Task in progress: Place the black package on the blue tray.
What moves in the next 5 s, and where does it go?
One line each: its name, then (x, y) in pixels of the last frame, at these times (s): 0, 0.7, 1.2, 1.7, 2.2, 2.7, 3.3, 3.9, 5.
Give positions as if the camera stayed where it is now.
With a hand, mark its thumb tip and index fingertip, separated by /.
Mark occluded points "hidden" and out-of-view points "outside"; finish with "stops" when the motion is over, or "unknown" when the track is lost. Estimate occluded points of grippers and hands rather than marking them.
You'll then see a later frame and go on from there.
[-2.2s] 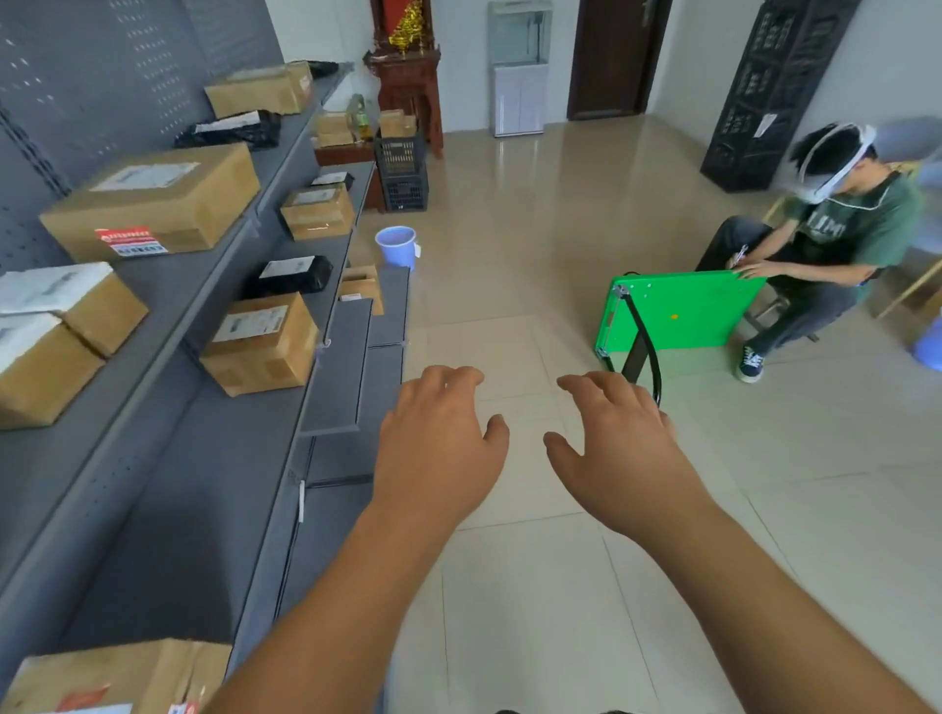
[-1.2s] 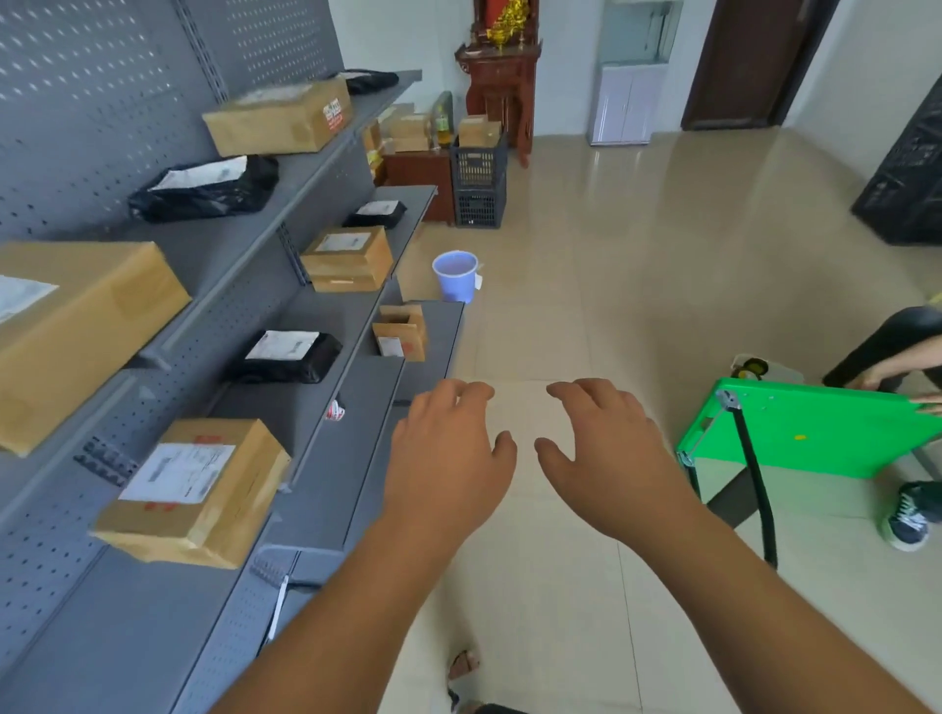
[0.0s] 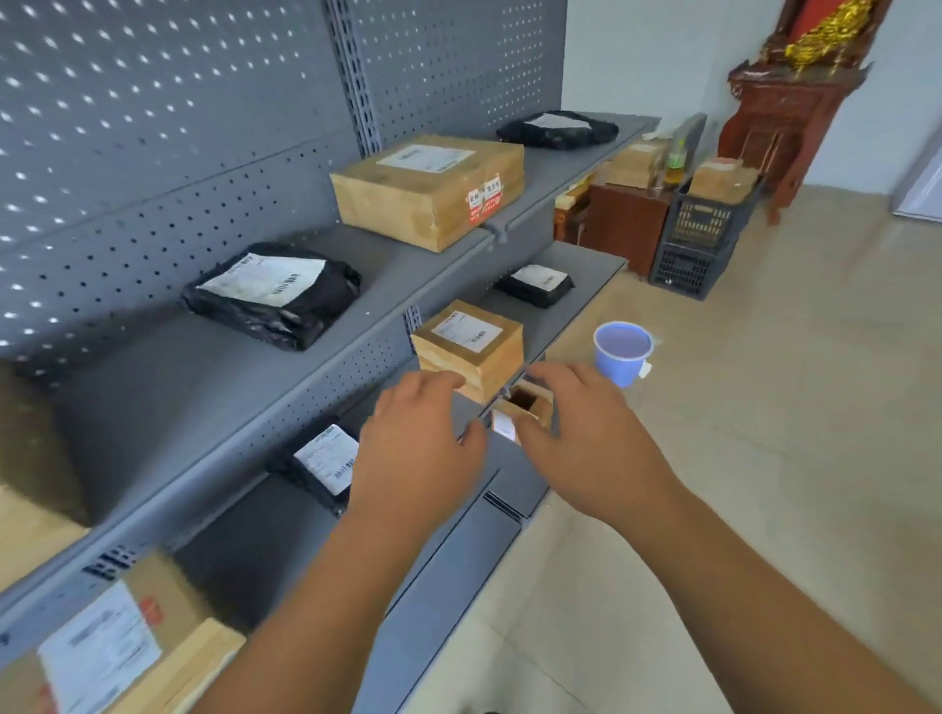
black plastic package with white label: (274, 290) (274, 290) (269, 303) (267, 308) (258, 290) (181, 308) outside hidden hidden
left hand: (471, 418)/(457, 375) (269, 293)/(245, 272) (249, 285)/(205, 274) (245, 301)/(259, 302) (240, 282)/(239, 265) (172, 298)/(145, 283) outside unknown
right hand: (523, 414)/(527, 372) (323, 262)/(329, 238) (301, 249)/(286, 236) (295, 263)/(285, 263) (294, 245)/(282, 245) (232, 261)/(203, 246) outside unknown

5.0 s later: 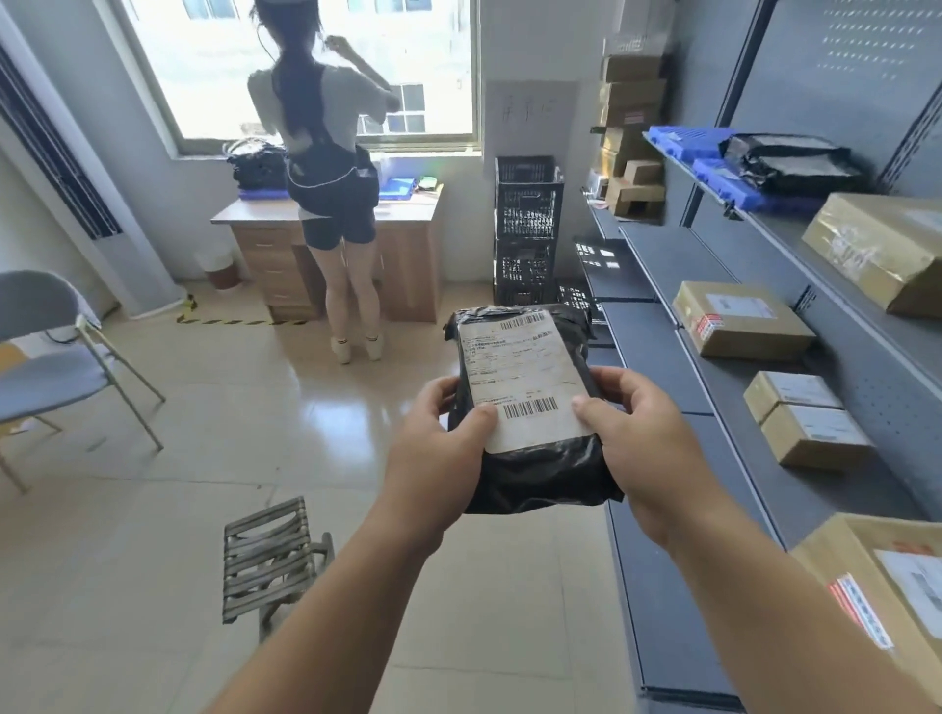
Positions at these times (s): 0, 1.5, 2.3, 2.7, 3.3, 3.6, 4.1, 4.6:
black plastic package with white label: (527, 405) (585, 168) (694, 118) (757, 115) (784, 125) stops
left hand: (488, 408)/(483, 377) (569, 156)/(570, 152) (675, 105)/(682, 100) (735, 97)/(746, 95) (767, 98)/(778, 100) (761, 86)/(778, 90) (755, 86)/(773, 81) (747, 79)/(771, 69)
right hand: (580, 399)/(574, 376) (604, 151)/(604, 148) (702, 100)/(711, 95) (753, 91)/(780, 93) (773, 94)/(801, 98) (776, 93)/(816, 93) (773, 100)/(801, 90) (758, 106)/(787, 99)

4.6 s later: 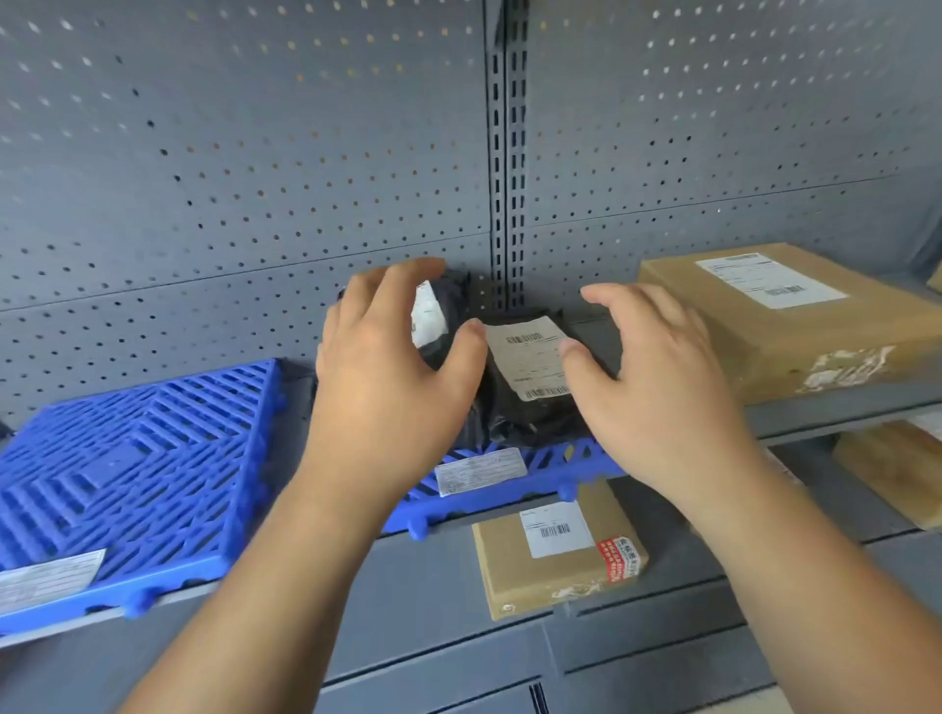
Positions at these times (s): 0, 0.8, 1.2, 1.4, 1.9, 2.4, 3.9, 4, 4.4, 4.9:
left hand: (471, 317)/(444, 264) outside outside outside outside outside outside outside outside outside
right hand: (573, 342)/(586, 293) outside outside outside outside outside outside outside outside outside

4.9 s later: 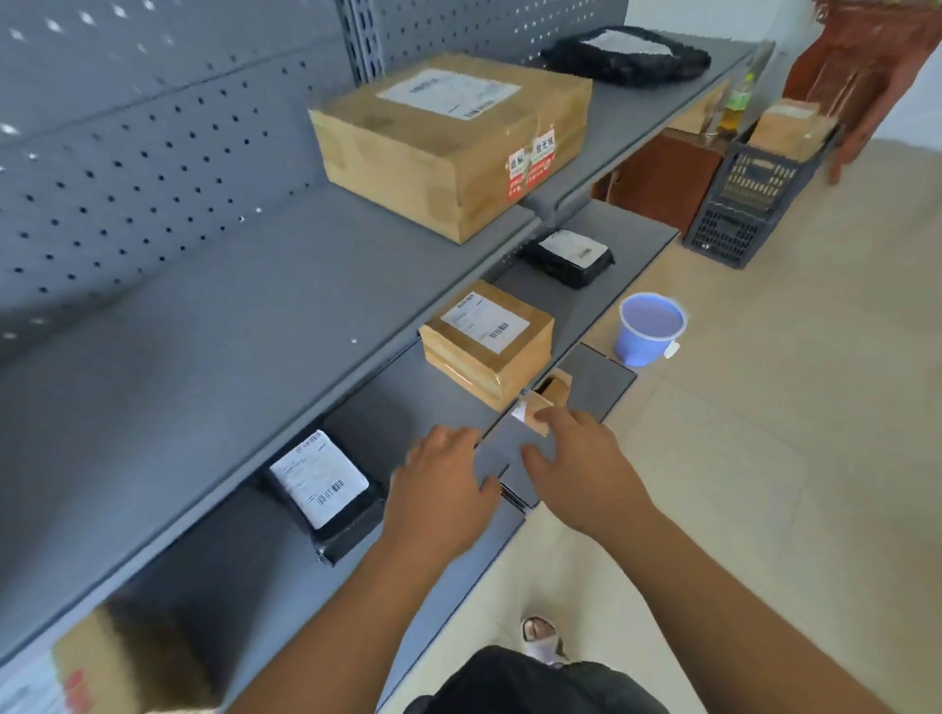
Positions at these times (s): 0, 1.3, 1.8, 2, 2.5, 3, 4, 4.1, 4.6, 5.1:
boxy black package with white label: (324, 490) (311, 489) (314, 492) (316, 499) (323, 526) (302, 586) hidden hidden hidden hidden
left hand: (489, 469)/(477, 438) (304, 516)/(284, 518) (303, 518)/(292, 506) (302, 525)/(295, 512) (301, 564)/(285, 544) (295, 641)/(252, 644) unknown
right hand: (526, 440)/(537, 409) (337, 485)/(338, 462) (336, 489)/(323, 480) (338, 487)/(325, 479) (349, 506)/(335, 488) (339, 557)/(309, 543) unknown

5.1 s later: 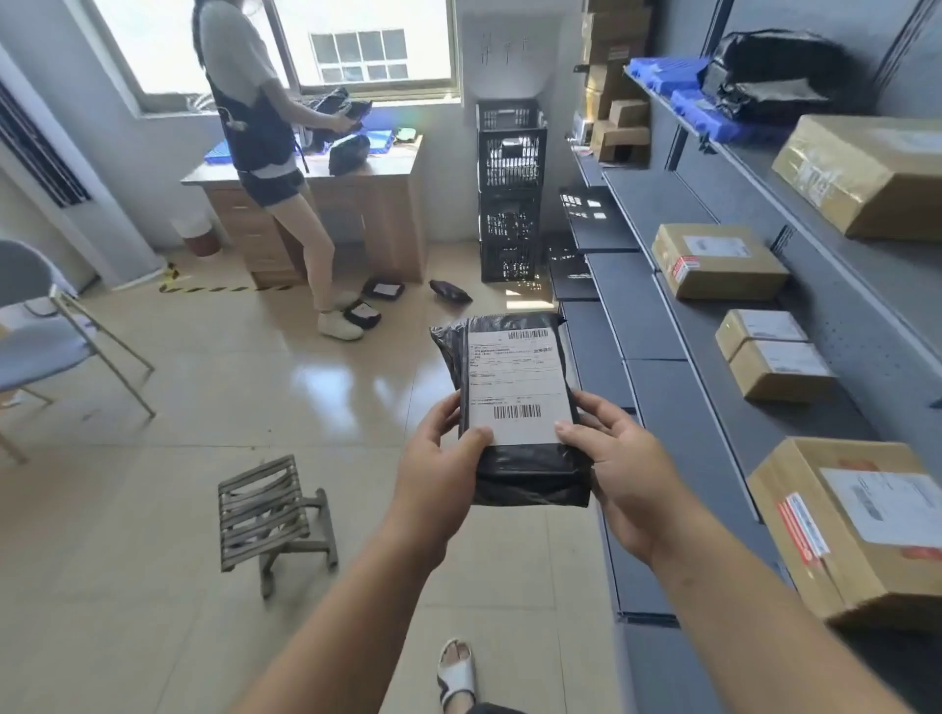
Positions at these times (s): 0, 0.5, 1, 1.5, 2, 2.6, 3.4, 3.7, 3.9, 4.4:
boxy black package with white label: (518, 406) (480, 232) (512, 140) (516, 102) (522, 54) outside outside outside outside outside
left hand: (485, 432)/(483, 391) (456, 249)/(455, 229) (495, 147)/(490, 138) (502, 108)/(498, 101) (510, 68)/(512, 56) (618, 2)/outside (730, 6)/outside (751, 17)/(772, 12) (757, 31)/(784, 12) (755, 31)/(785, 6)
right hand: (559, 422)/(556, 391) (510, 249)/(510, 231) (535, 147)/(535, 135) (535, 109)/(536, 102) (538, 68)/(540, 61) outside (748, 13)/(760, 3) (769, 20)/(783, 22) (785, 30)/(802, 35) (789, 25)/(813, 29)

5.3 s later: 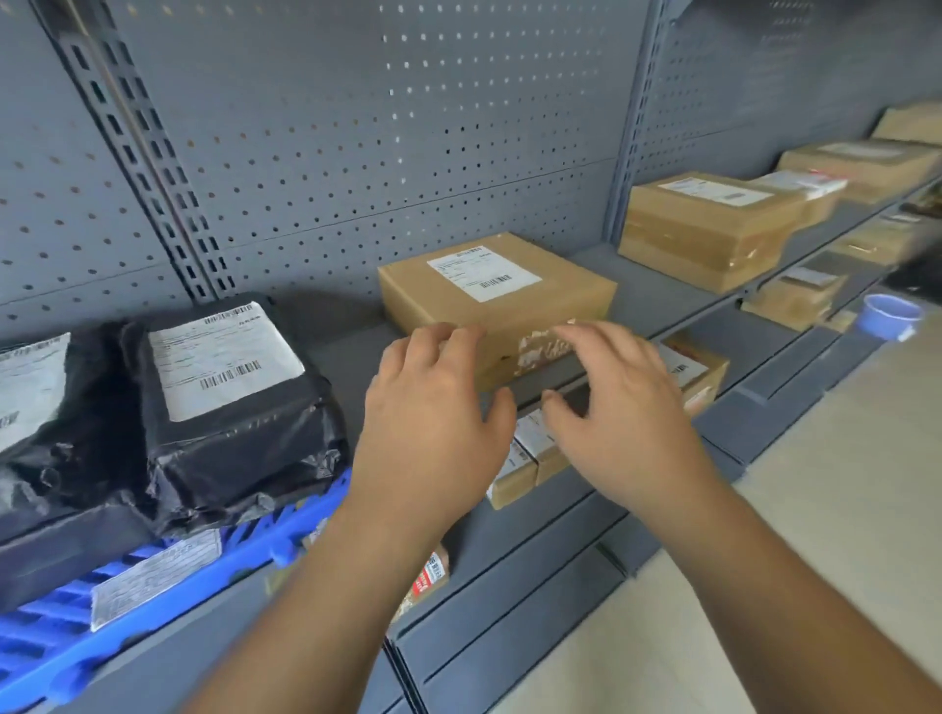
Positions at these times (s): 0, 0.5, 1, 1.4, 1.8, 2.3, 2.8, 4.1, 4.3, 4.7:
left hand: (500, 389)/(479, 331) (745, 406)/(737, 353) outside outside outside outside outside outside outside outside
right hand: (548, 394)/(553, 329) (808, 419)/(828, 359) outside outside outside outside outside outside outside outside

